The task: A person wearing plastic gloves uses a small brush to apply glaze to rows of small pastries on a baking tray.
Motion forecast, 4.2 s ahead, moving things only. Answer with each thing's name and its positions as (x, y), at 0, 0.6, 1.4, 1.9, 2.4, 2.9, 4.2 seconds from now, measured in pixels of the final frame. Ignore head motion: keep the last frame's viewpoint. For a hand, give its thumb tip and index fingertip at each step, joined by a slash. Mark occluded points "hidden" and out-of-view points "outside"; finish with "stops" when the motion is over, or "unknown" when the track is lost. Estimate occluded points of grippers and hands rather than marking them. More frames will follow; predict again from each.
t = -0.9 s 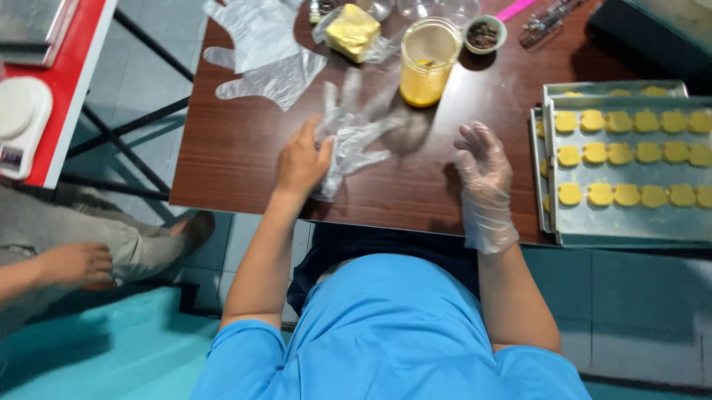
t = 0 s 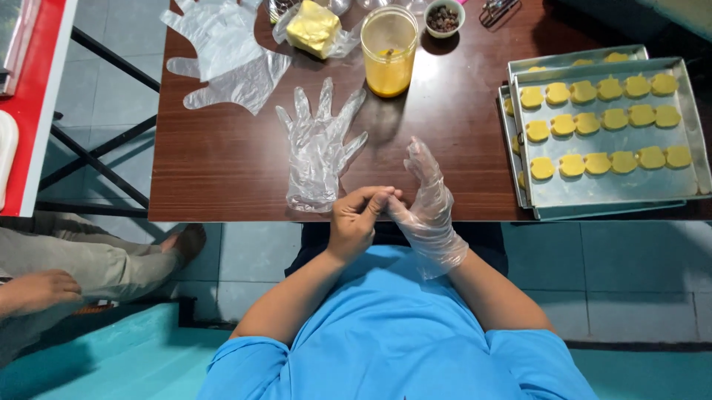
clear plastic glove: (428, 213) (419, 220) (403, 226) (404, 228) (400, 232) (401, 239) (396, 226)
left hand: (390, 190)/(398, 189) (367, 176)/(377, 178) (355, 147)/(360, 162) (369, 168)/(373, 177) (354, 148)/(357, 152) (381, 178)/(380, 188) (383, 138)/(379, 164)
right hand: (383, 193)/(418, 144) (374, 207)/(367, 178) (360, 208)/(354, 186) (369, 212)/(357, 192) (350, 233)/(344, 206) (352, 233)/(355, 220) (360, 238)/(346, 217)

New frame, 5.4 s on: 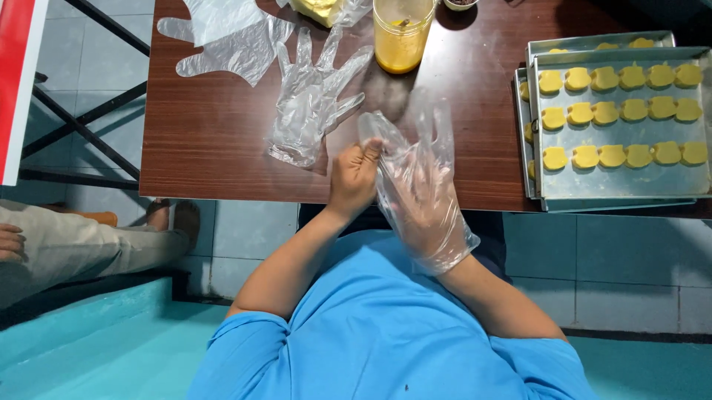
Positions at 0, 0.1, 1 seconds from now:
clear plastic glove: (421, 189) (417, 184) (387, 160)
left hand: (382, 139)/(391, 157) (369, 131)/(384, 149) (369, 125)/(390, 150)
right hand: (382, 196)/(386, 168) (385, 199)/(384, 168) (404, 201)/(410, 162)

